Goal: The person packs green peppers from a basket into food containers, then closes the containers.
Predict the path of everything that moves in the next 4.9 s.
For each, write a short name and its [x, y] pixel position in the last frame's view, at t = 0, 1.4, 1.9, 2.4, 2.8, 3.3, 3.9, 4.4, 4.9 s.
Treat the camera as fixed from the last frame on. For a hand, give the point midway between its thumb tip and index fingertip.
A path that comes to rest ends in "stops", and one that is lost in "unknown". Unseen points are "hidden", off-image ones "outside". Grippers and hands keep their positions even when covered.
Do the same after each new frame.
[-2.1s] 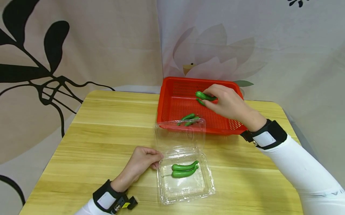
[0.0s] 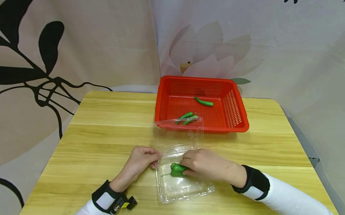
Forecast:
green pepper: [183, 170] [181, 179] [181, 178] [181, 178] [185, 177] stops
right hand: [181, 171] [182, 182] [182, 180] [180, 180] [182, 164] [192, 117] [199, 87] [200, 87] [201, 99]

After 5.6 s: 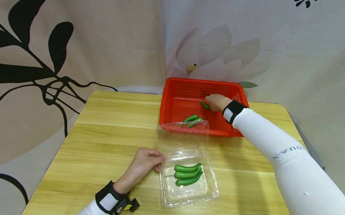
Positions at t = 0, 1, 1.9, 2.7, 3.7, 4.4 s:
curved green pepper: [208, 107] [209, 111] [213, 108] [211, 95] [222, 88] [220, 98]
right hand: [209, 108] [206, 107] [208, 107] [209, 98] [220, 90] [218, 99]

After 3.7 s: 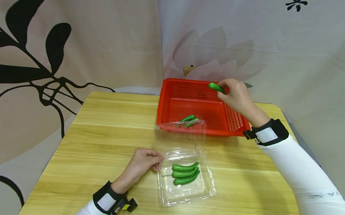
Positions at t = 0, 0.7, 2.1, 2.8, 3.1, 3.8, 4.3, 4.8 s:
curved green pepper: [218, 88] [216, 97] [192, 163] [188, 186] stops
right hand: [216, 91] [214, 99] [191, 165] [188, 189] [189, 189] [188, 185] [188, 170] [195, 144]

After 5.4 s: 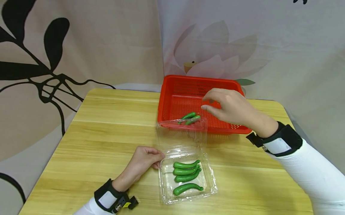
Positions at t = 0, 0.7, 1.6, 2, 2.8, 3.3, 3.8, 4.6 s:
pair of green peppers: [190, 118] [190, 118] [190, 118] [189, 118] [194, 115] [196, 114] [198, 114] [205, 109]
right hand: [201, 106] [193, 98] [188, 118] [189, 118] [192, 111] [192, 108] [194, 111] [198, 109]

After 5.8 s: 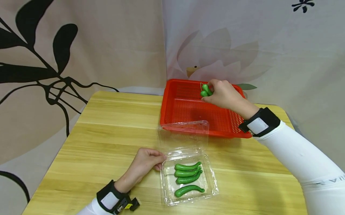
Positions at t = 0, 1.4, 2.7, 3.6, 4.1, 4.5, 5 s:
pair of green peppers: [208, 91] [202, 142] [190, 178] [201, 173] stops
right hand: [203, 96] [193, 144] [181, 179] [203, 131] [204, 122] [204, 124] [207, 126]

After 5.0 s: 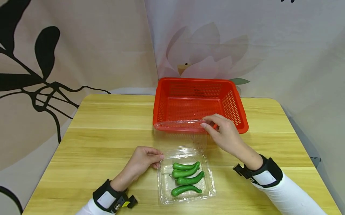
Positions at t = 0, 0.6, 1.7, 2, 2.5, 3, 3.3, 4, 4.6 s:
clear plastic clamshell container: [185, 175] [186, 173] [189, 167] [191, 167] [192, 163] stops
left hand: [161, 157] [163, 152] [165, 146] [165, 147] [163, 144] [163, 160] [165, 165] stops
right hand: [200, 124] [207, 132] [219, 156] [218, 165] [218, 174] [216, 178] [215, 179] [217, 174] [216, 172]

